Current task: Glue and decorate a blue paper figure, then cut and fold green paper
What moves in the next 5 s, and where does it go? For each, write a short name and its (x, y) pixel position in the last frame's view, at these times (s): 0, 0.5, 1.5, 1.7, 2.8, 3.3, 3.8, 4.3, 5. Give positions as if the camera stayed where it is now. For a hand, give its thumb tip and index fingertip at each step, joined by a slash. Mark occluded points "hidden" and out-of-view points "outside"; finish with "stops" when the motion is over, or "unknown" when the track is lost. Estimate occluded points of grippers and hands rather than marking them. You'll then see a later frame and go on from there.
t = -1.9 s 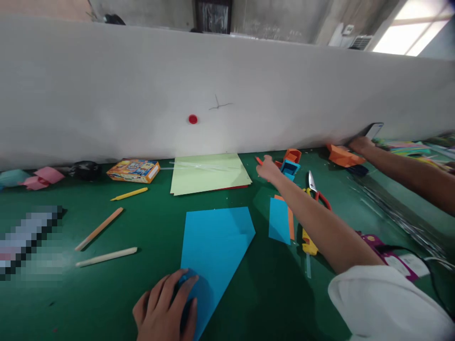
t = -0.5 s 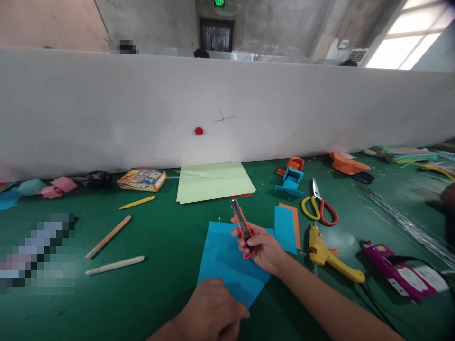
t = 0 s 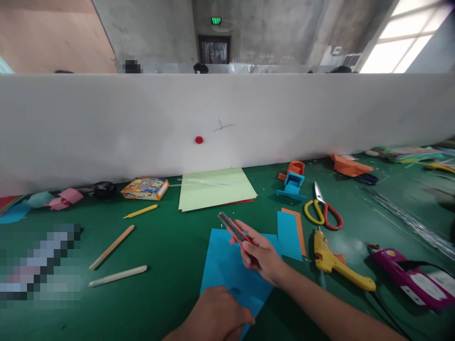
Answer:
red utility knife: (237, 233) (236, 238) (232, 240) (236, 235) (228, 245) (227, 247) (226, 246) (226, 245) (231, 245)
right hand: (242, 242)/(237, 221) (239, 249)/(232, 230) (237, 255)/(228, 231) (246, 262)/(231, 226) (246, 262)/(227, 237) (243, 257)/(226, 240) (242, 256)/(227, 241) (243, 255)/(229, 239) (242, 253)/(230, 234)

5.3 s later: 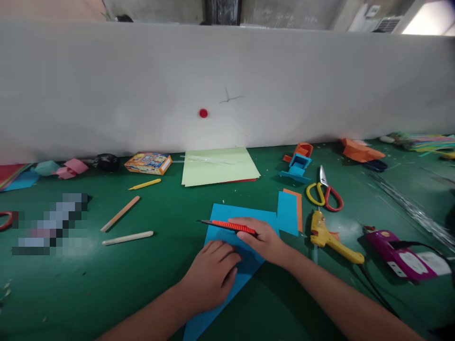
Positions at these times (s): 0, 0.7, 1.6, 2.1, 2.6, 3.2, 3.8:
left hand: (234, 268)/(242, 263) (230, 266)/(236, 253) (232, 269)/(235, 253) (232, 267)/(235, 252) (232, 266)/(235, 251) (232, 267)/(234, 251) (217, 251)/(220, 245)
right hand: (237, 233)/(227, 223) (248, 236)/(236, 226) (245, 241)/(234, 231) stops

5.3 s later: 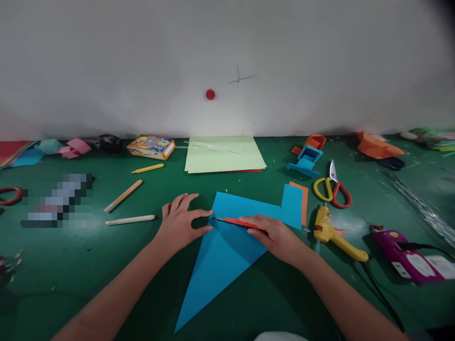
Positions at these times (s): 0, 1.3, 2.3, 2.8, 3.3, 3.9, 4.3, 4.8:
red utility knife: (240, 223) (243, 223) (245, 224) (245, 226) (246, 226) stops
left hand: (207, 225)/(209, 214) (207, 225)/(209, 214) (207, 225)/(209, 214) (206, 225)/(209, 214) (212, 224)/(216, 209) (215, 228)/(224, 214) stops
right hand: (250, 231)/(238, 219) (253, 230)/(242, 219) (257, 231)/(244, 221) (255, 234)/(243, 222) (255, 234)/(244, 223) (256, 233)/(245, 221) (258, 234)/(246, 222) (259, 234)/(247, 222)

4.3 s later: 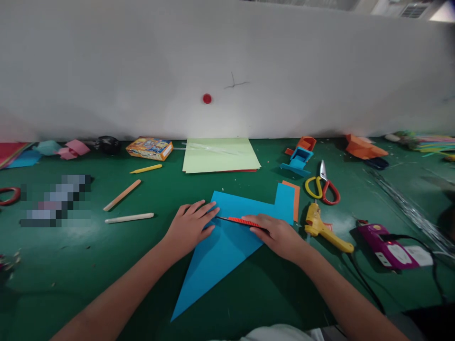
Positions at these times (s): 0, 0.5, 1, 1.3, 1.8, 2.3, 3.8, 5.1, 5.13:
red utility knife: (243, 222) (244, 221) (246, 221) (247, 222) (252, 222) (253, 222) (259, 225) (265, 226) (266, 227)
right hand: (252, 229)/(241, 218) (254, 229)/(242, 218) (256, 229)/(244, 218) (258, 229)/(246, 219) (261, 231)/(249, 219) (262, 231)/(251, 220) (270, 232)/(259, 221) (278, 233)/(265, 221) (279, 234)/(265, 221)

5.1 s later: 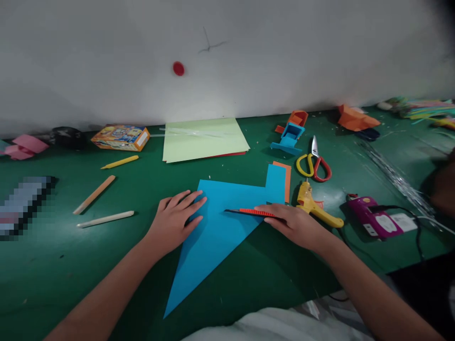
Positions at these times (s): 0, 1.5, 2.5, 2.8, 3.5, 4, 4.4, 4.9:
red utility knife: (255, 213) (262, 213) (267, 213) (268, 213) (271, 214) (273, 213) (276, 213) (280, 214)
right hand: (268, 219)/(254, 208) (277, 220)/(262, 209) (281, 220)/(266, 209) (282, 219)/(267, 209) (285, 220)/(269, 209) (288, 220)/(272, 210) (291, 220)/(274, 210) (295, 220)/(277, 209)

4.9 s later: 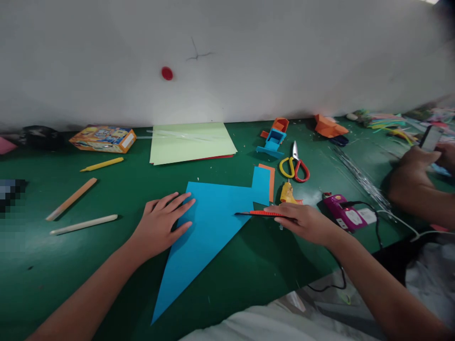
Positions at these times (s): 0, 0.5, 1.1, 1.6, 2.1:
red utility knife: (264, 213) (268, 213) (272, 213) (278, 214) (283, 214)
right hand: (278, 218)/(262, 209) (282, 218)/(267, 210) (286, 219)/(271, 209) (293, 220)/(278, 210) (298, 221)/(283, 211)

